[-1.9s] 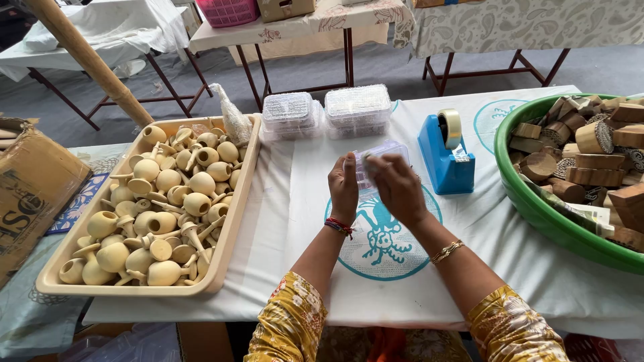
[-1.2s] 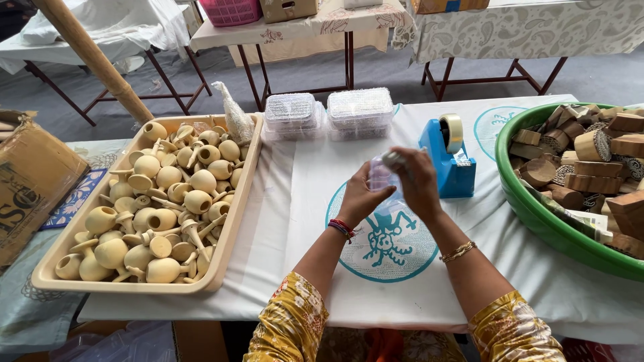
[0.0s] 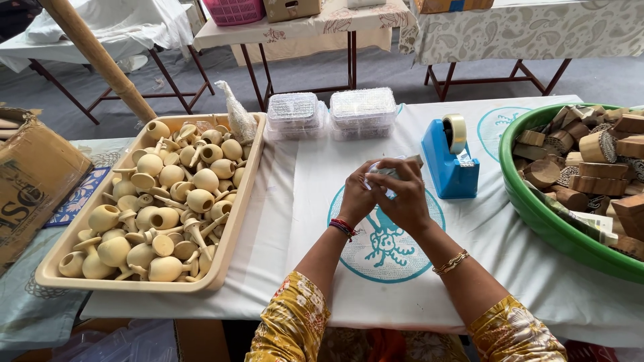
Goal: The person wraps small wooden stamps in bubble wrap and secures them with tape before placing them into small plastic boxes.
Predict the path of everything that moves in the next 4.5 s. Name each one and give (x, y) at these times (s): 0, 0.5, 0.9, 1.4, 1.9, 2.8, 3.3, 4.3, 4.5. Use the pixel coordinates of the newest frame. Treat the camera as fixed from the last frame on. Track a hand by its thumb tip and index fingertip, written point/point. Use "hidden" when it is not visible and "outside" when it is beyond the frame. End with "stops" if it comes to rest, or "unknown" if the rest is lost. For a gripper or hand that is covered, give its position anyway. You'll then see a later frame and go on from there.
small grey wiping cloth: (408, 163) (406, 163) (411, 163) (406, 160) (410, 155) (408, 158) (409, 160) (402, 149) (406, 155)
left hand: (386, 181)/(386, 163) (385, 188)/(385, 161) (388, 184)/(386, 162) (386, 186)/(384, 161) (402, 190)/(391, 165) (388, 193)/(379, 169) (388, 184)/(380, 167) stops
right hand: (370, 184)/(368, 179) (404, 159)/(401, 155) (371, 180)/(370, 175) (406, 155)/(403, 151) (410, 154)/(404, 150) (397, 164)/(394, 154) (405, 158)/(402, 156) (383, 176)/(378, 170) (402, 160)/(400, 155)

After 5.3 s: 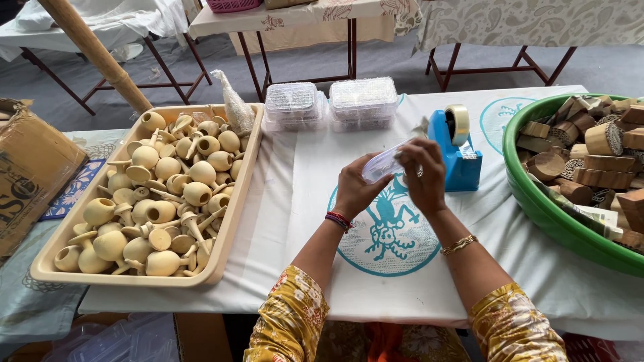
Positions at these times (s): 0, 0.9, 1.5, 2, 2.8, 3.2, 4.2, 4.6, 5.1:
clear plastic hinged box: (386, 164) (404, 161) (406, 165) (387, 169) (384, 174) (394, 169) (370, 161) (362, 157) (351, 151)
small grey wiping cloth: (413, 139) (412, 141) (435, 148) (401, 155) (396, 157) (408, 149) (380, 161) (375, 158) (351, 184)
left hand: (395, 177)/(387, 155) (402, 181)/(395, 155) (404, 186)/(396, 157) (392, 177)/(388, 153) (396, 179)/(391, 156) (399, 178)/(393, 157) (350, 156)/(385, 143) (337, 149)/(366, 139) (321, 149)/(358, 140)
right hand: (402, 157)/(399, 150) (445, 140)/(430, 133) (438, 145)/(432, 138) (401, 160)/(403, 151) (390, 166)/(392, 154) (420, 151)/(409, 139) (378, 173)/(378, 144) (375, 173)/(374, 145) (351, 202)/(344, 173)

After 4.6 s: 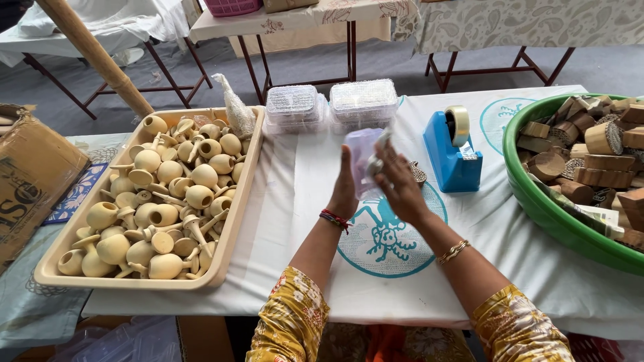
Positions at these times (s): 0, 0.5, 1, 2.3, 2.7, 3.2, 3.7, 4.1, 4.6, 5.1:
clear plastic hinged box: (364, 158) (354, 152) (368, 161) (397, 152) (402, 147) (360, 151) (386, 171) (349, 155) (373, 164) (362, 159)
small grey wiping cloth: (377, 159) (354, 186) (377, 163) (400, 167) (401, 178) (377, 176) (401, 164) (347, 206) (374, 183) (404, 167)
left hand: (340, 150)/(369, 140) (323, 151)/(361, 141) (351, 156)/(376, 148) (373, 149)/(409, 145) (376, 149)/(407, 143) (332, 152)/(358, 140) (369, 163)/(388, 157) (313, 147)/(350, 135) (359, 164)/(390, 162) (327, 155)/(358, 138)
right hand: (378, 175)/(377, 146) (354, 203)/(346, 175) (378, 173)/(378, 144) (390, 179)/(409, 137) (389, 187)/(411, 146) (376, 179)/(389, 147) (392, 170)/(412, 136) (345, 216)/(349, 172) (376, 180)/(379, 146) (416, 151)/(405, 147)

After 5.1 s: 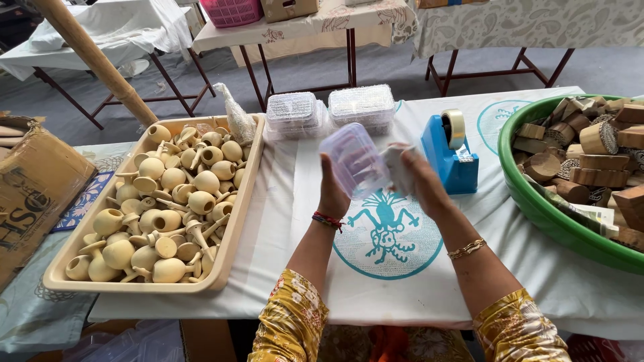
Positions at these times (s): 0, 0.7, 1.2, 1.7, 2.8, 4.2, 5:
clear plastic hinged box: (355, 160) (377, 161) (366, 161) (380, 154) (364, 160) (376, 159) (374, 160)
small grey wiping cloth: (397, 167) (422, 161) (416, 170) (385, 175) (366, 185) (369, 182) (368, 194)
left hand: (320, 157)/(351, 139) (353, 165)/(354, 147) (334, 148)/(353, 146) (361, 157)/(375, 152) (334, 157)/(355, 159) (352, 159)/(372, 166) (351, 158)/(362, 161)
right hand: (409, 151)/(399, 148) (397, 173)/(406, 134) (389, 196)/(389, 142) (366, 183)/(398, 155) (364, 197)/(364, 182) (366, 187)/(368, 187) (361, 193)/(367, 195)

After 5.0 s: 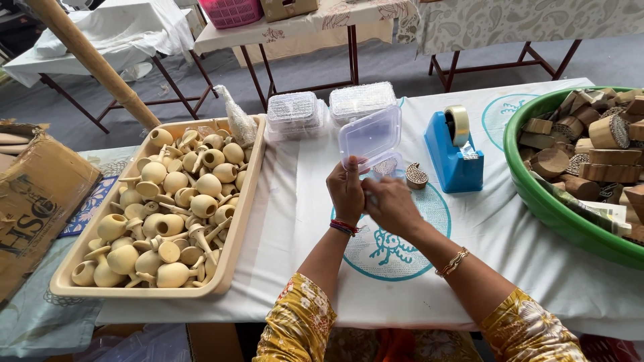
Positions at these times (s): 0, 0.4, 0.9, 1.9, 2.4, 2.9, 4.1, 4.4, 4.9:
clear plastic hinged box: (376, 159) (362, 155) (368, 158) (370, 161) (358, 157) (362, 151) (358, 184) (364, 180) (375, 187)
small grey wiping cloth: (371, 193) (385, 164) (376, 172) (376, 175) (364, 185) (384, 156) (428, 222) stops
paisley-shaped wooden stamp: (416, 177) (416, 177) (416, 177) (416, 177) (416, 177) hidden (420, 174) (371, 186) (358, 197)
left hand: (352, 158)/(365, 160) (334, 155)/(352, 158) (334, 156)/(353, 160) (336, 155)/(356, 161) (324, 150)/(344, 154) (341, 148)/(353, 155) (331, 157)/(333, 158) (339, 159)/(346, 157) (352, 166)/(353, 158)
right hand: (364, 193)/(370, 194) (383, 171)/(385, 166) (359, 198)/(354, 191) (360, 196)/(347, 175) (363, 204)/(351, 205) (374, 179)/(372, 159) (415, 184)/(414, 159) (366, 200)/(374, 179) (408, 166)/(400, 145)

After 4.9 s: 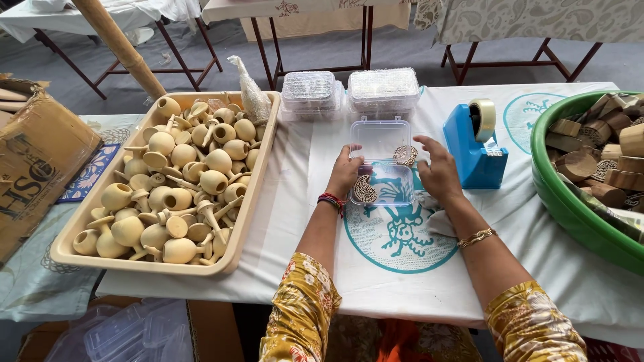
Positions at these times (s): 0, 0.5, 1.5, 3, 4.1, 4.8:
paisley-shaped wooden stamp: (364, 190) (364, 190) (367, 186) (366, 183) (370, 177) (369, 177)
round carved wooden stamp: (404, 156) (422, 148) (394, 188) (397, 183) (398, 176) (398, 176)
left hand: (361, 156)/(362, 148) (358, 155)/(356, 145) (370, 196)/(361, 176) (341, 138)/(334, 134) (374, 201)/(371, 158) (373, 203)/(364, 155)
right hand: (420, 160)/(414, 138) (421, 160)/(427, 137) (393, 196)/(386, 180) (404, 213)/(412, 139) (397, 205)/(396, 162) (397, 199)/(395, 160)

